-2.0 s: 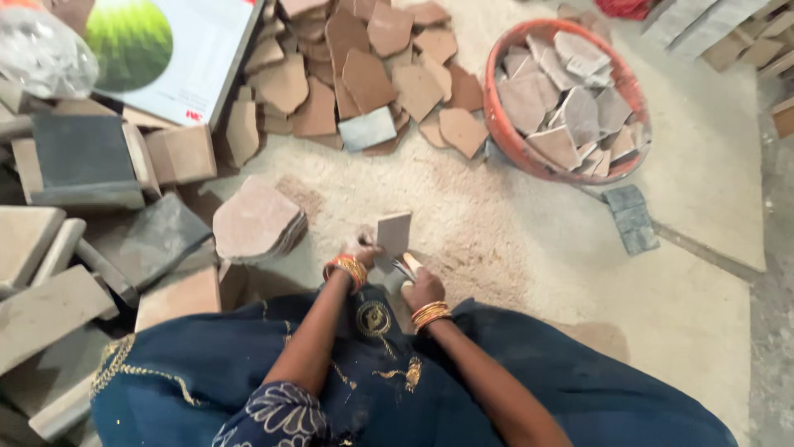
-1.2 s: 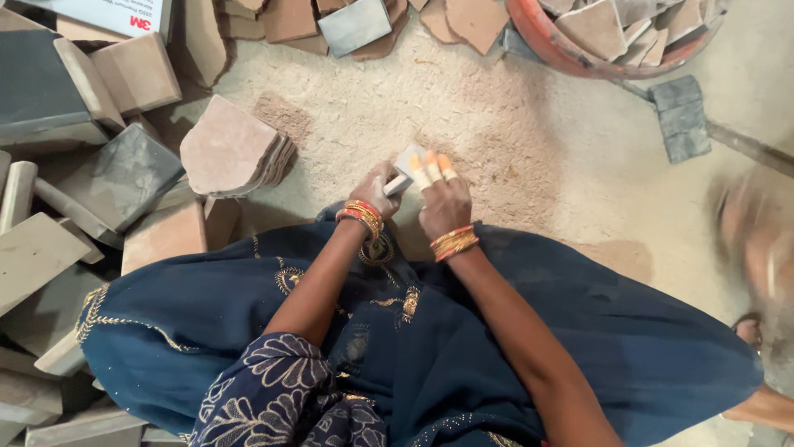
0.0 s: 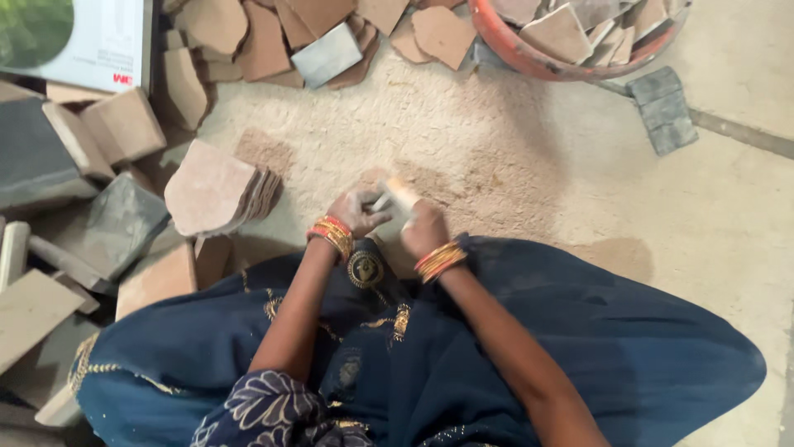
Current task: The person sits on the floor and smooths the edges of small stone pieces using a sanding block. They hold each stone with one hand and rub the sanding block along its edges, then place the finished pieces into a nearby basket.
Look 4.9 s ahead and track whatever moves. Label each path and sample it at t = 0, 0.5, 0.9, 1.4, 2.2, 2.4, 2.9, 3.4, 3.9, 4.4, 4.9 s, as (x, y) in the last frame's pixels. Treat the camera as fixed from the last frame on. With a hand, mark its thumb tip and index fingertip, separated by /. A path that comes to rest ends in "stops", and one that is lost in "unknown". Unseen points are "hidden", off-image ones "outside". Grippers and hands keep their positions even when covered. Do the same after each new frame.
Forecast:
grey sanding pad: (396, 196) (401, 206) (404, 201) (377, 218) (398, 203) (391, 210) (400, 212) (393, 214) (392, 209) (394, 216) (386, 199)
pale pink arch-shaped stone tile: (380, 201) (372, 210) (381, 212) (381, 214) (382, 218) (376, 218) (382, 221) (374, 228) (377, 228) (378, 228) (375, 215)
left hand: (390, 217)/(382, 204) (377, 216)/(374, 204) (382, 222)/(387, 205) (380, 229)/(382, 212) (379, 237)/(390, 214) (379, 235)/(389, 214) (377, 233)/(377, 217) (363, 247)/(360, 235) (365, 245)/(358, 234) (366, 242)/(360, 233) (378, 226)/(372, 213)
right hand: (415, 218)/(404, 198) (405, 222)/(413, 214) (408, 227)/(415, 217) (403, 247)/(391, 227) (414, 225)/(399, 193) (406, 234)/(396, 202) (412, 232)/(410, 223) (403, 240)/(402, 233) (402, 230)/(399, 221) stops

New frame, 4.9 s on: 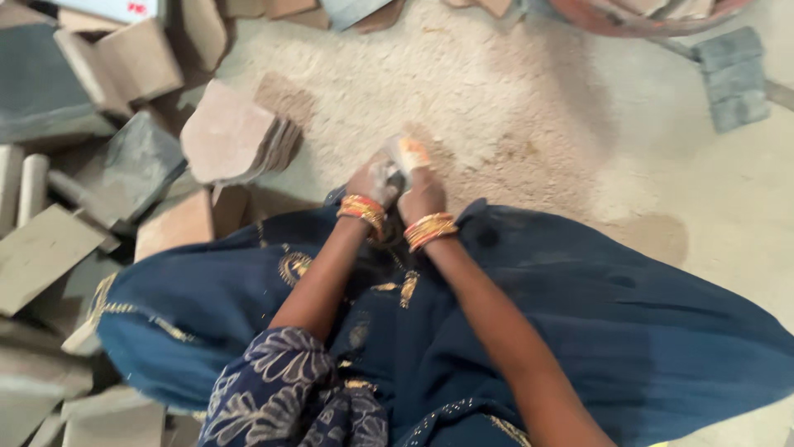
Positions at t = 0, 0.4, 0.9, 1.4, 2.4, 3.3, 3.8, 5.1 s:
grey sanding pad: (402, 155) (436, 171) (432, 170) (429, 169) (459, 146) (534, 140) (563, 87) (509, 191)
pale pink arch-shaped stone tile: (390, 171) (378, 159) (219, 109) (222, 107) (234, 107) (226, 128) stops
reddish-brown arch-shaped stone tile: (288, 6) (288, 6) (288, 6) (288, 6) (288, 6) (288, 6) (288, 6) outside
left hand: (393, 184)/(388, 169) (383, 143)/(373, 144) (199, 134)/(192, 132) (275, 130)/(178, 101) (266, 140)/(197, 85) (283, 121)/(222, 60) (319, 218)/(331, 95) outside/(290, 20)
right hand: (414, 185)/(413, 178) (442, 183)/(437, 171) (428, 187)/(431, 170) (428, 186)/(428, 168) (464, 158)/(461, 146) (532, 141)/(537, 127) (565, 88)/(556, 70) (508, 181)/(502, 181)

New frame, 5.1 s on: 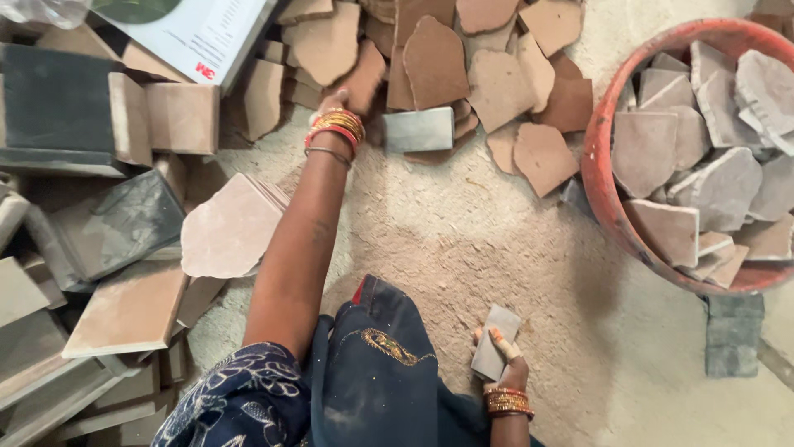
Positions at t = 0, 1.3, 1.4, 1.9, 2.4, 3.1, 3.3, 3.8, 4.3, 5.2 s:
grey sanding pad: (495, 341) (476, 271) (478, 253) (475, 281) (452, 311) (448, 303) (469, 252) (471, 317) (466, 263) (443, 287)
reddish-brown arch-shaped stone tile: (360, 78) (461, 271) (457, 275) (467, 281) (473, 284) (471, 295) stops
left hand: (339, 75)/(346, 102) (423, 284)/(417, 267) (421, 284)/(418, 266) (424, 284)/(427, 260) (421, 290)/(424, 264) (409, 266)/(413, 255) (407, 262)/(411, 253) stops
right hand: (497, 333)/(491, 325) (466, 288)/(470, 268) (466, 274)/(466, 278) (466, 298)/(468, 284) (445, 325)/(448, 310) (447, 317)/(444, 299) (456, 269)/(458, 270) (459, 338)/(459, 325) (458, 284)/(457, 280) (436, 304)/(434, 280)

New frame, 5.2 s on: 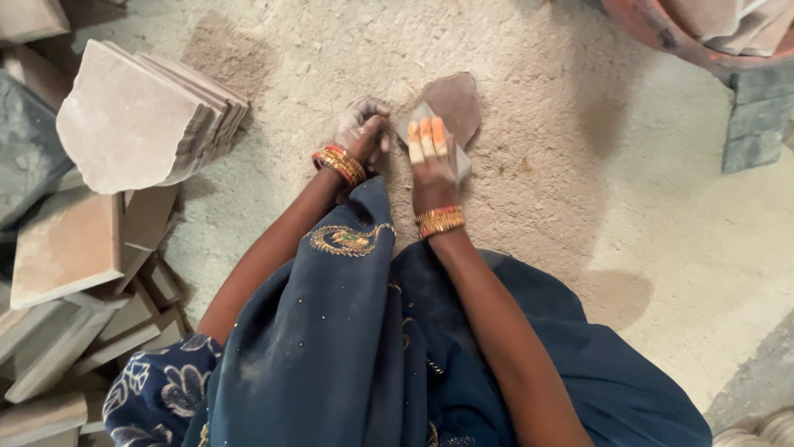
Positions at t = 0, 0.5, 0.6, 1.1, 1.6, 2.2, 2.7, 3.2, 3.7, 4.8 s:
grey sanding pad: (431, 139) (452, 168) (449, 168) (457, 144) (471, 126) (468, 147) (441, 166) (444, 172) (444, 117) (469, 100)
reddish-brown arch-shaped stone tile: (450, 108) (450, 108) (450, 108) (440, 109) (439, 113) (443, 110) (447, 108) (446, 111) (439, 107) (433, 118)
left hand: (382, 118)/(385, 113) (389, 121)/(391, 114) (398, 125)/(397, 117) (403, 132)/(407, 123) (404, 132)/(408, 121) (406, 135)/(407, 124) (409, 129)/(410, 122) (409, 125)/(407, 126) (397, 103)/(400, 131) (405, 134)/(401, 130)
right hand: (426, 159)/(418, 134) (449, 195)/(445, 176) (443, 190)/(440, 173) (452, 163)/(451, 157) (464, 154)/(463, 140) (463, 166)/(463, 156) (433, 194)/(432, 168) (439, 192)/(434, 174) (439, 143)/(437, 131) (458, 127)/(457, 122)

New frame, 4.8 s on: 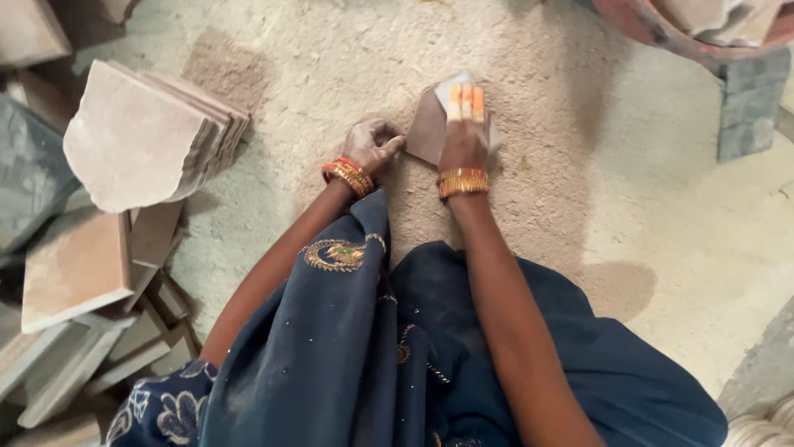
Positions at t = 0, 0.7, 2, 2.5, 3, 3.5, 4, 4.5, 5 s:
grey sanding pad: (464, 104) (454, 101) (464, 102) (470, 137) (460, 166) (422, 156) (448, 107) (460, 156) (444, 175)
left hand: (402, 141)/(398, 137) (391, 135)/(389, 128) (397, 141)/(395, 136) (401, 141)/(398, 138) (402, 143)/(399, 138) (386, 126)/(385, 120) stops
right hand: (454, 132)/(453, 127) (439, 122)/(440, 129) (455, 121)/(453, 126) (466, 159)/(463, 140) (459, 189)/(455, 156) (418, 172)/(412, 146) (435, 127)/(434, 122) (453, 171)/(451, 154) (444, 195)/(436, 160)

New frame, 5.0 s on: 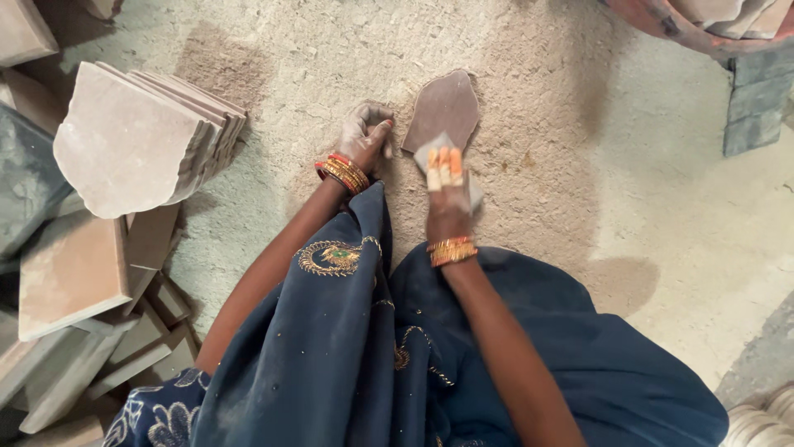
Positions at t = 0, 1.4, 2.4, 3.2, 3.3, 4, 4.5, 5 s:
grey sanding pad: (445, 169) (427, 160) (464, 113) (468, 90) (474, 94) (493, 189) (586, 267) (606, 269)
left hand: (390, 122)/(389, 117) (390, 123)/(389, 118) (389, 121)/(388, 114) (389, 122)/(388, 115) (389, 122)/(389, 116) (379, 100)/(375, 91) (428, 26)/outside (426, 57)/outside
right hand: (445, 189)/(437, 154) (416, 174)/(408, 142) (452, 129)/(456, 130) (462, 114)/(461, 116) (468, 113)/(467, 113) (507, 214)/(508, 175) (607, 271)/(589, 244) (619, 278)/(618, 223)

